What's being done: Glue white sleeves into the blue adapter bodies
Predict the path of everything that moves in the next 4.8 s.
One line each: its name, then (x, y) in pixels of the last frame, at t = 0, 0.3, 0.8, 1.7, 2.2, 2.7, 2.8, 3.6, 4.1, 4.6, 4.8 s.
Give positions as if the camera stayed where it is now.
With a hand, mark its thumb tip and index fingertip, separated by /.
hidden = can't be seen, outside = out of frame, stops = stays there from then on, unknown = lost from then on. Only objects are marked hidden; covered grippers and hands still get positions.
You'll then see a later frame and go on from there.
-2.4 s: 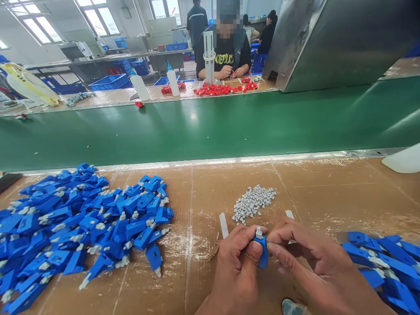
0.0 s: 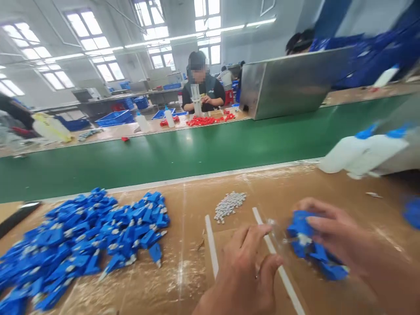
blue adapter body: (303, 224) (271, 236) (225, 216) (225, 220) (225, 220) (232, 226) (233, 227) (231, 225) (231, 226) (229, 227) (227, 223)
wooden glue toothpick: hidden hidden (255, 276) (248, 274) (249, 275) (247, 230) (241, 214) (226, 208) (226, 210) (248, 236) (253, 264)
left hand: (281, 258)/(278, 233) (276, 249)/(277, 234) (225, 207)/(228, 207) (226, 210)/(229, 212) (226, 212)/(228, 212) (231, 216)/(238, 219) (231, 217)/(240, 220) (230, 214)/(239, 223) (230, 215)/(240, 223) (227, 215)/(236, 218) (227, 214)/(234, 216)
right hand: (311, 216)/(303, 217) (279, 228)/(272, 231) (253, 263)/(265, 280) (252, 265)/(257, 272) (260, 276)/(267, 293) (258, 222)/(263, 237) (250, 210)/(255, 224) (235, 208)/(238, 221) (237, 211)/(237, 223) (260, 235)/(261, 244) (265, 265)/(269, 282)

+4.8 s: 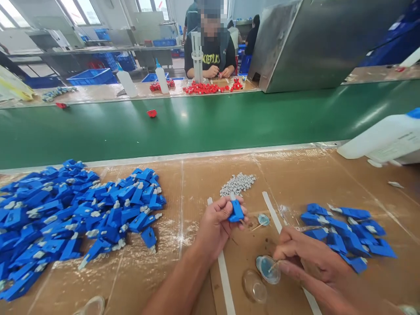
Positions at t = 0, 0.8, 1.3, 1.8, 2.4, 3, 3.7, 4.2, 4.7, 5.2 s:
blue adapter body: (236, 211) (218, 199) (228, 207) (241, 216) (240, 216) (239, 217) (243, 225) (200, 200) hidden hidden
left hand: (239, 202)/(243, 203) (216, 190)/(222, 189) (227, 196)/(232, 197) (237, 205)/(245, 204) (239, 205)/(243, 210) (239, 206)/(243, 212) (242, 213)/(240, 204) (197, 198)/(195, 192) (147, 194)/(134, 180) (267, 240)/(275, 225)
right hand: (281, 260)/(281, 277) (241, 197)/(244, 200) (251, 203)/(251, 212) (250, 201)/(251, 211) (246, 206)/(248, 218) (243, 210)/(246, 222) (249, 219)/(240, 219) (272, 213)/(258, 200) unknown

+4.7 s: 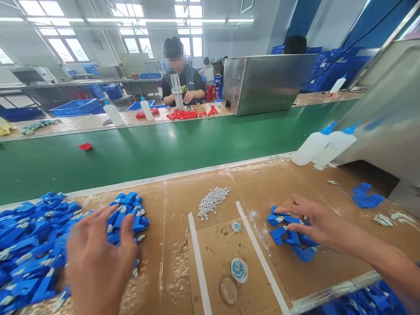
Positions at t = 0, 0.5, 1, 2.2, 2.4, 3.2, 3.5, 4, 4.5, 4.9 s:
blue adapter body: (276, 219) (269, 227) (211, 234) (212, 223) (212, 223) (212, 222) (211, 222) (210, 225) (172, 208) (175, 210)
wooden glue toothpick: (239, 268) (239, 268) (239, 268) (242, 242) (233, 220) (227, 217) (225, 218) (247, 251) (246, 268) (246, 268)
left hand: (131, 216)/(119, 205) (224, 238)/(232, 227) (218, 223)/(226, 226) (214, 214)/(222, 219) (214, 214)/(223, 220) (214, 214)/(220, 227) (213, 214)/(219, 227) (212, 216)/(221, 222) (174, 203)/(177, 202) (177, 202)/(182, 203)

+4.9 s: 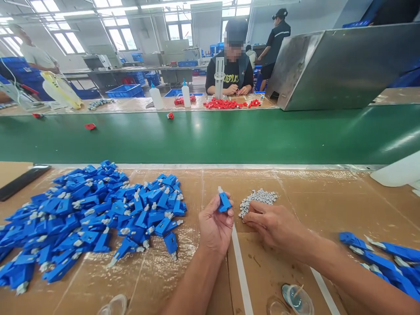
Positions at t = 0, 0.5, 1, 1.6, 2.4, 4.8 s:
blue adapter body: (224, 202) (227, 203) (251, 221) (256, 225) (260, 237) hidden
left hand: (222, 193)/(226, 195) (223, 194)/(230, 196) (250, 208)/(257, 217) (254, 211)/(257, 226) (260, 220)/(263, 233) (343, 287)/(332, 250)
right hand: (254, 218)/(250, 228) (249, 229)/(241, 231) (265, 215)/(265, 228) (267, 213)/(267, 227) (281, 233)/(265, 235) unknown

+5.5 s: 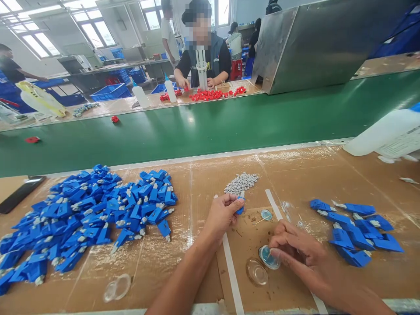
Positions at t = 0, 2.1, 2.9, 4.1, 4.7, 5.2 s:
blue adapter body: (239, 207) (243, 209) (213, 192) (208, 190) (212, 191) (213, 193)
left hand: (249, 196)/(242, 207) (243, 199)/(251, 207) (213, 186)/(216, 185) (210, 184)/(213, 184) (211, 184)/(216, 187) (211, 185)/(218, 188)

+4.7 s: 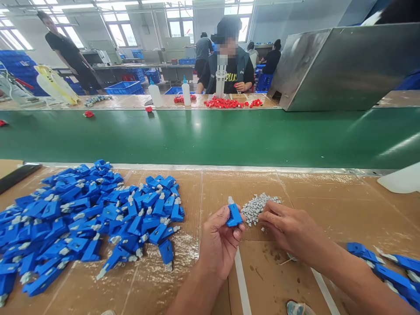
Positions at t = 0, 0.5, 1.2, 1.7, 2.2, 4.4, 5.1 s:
blue adapter body: (234, 214) (236, 217) (266, 248) (267, 250) (274, 251) (279, 263) outside
small white sleeve: hidden hidden (282, 237) (300, 257) (306, 248) hidden hidden
left hand: (235, 206)/(238, 209) (237, 208)/(241, 211) (265, 229)/(264, 249) (267, 235)/(267, 257) (275, 234)/(273, 256) (283, 244)/(278, 263) (345, 298)/(319, 309)
right hand: (269, 218)/(260, 225) (259, 220)/(261, 229) (287, 231)/(284, 247) (314, 282)/(300, 262) (298, 239)/(293, 252) (313, 260)/(296, 235) (344, 308)/(308, 293)

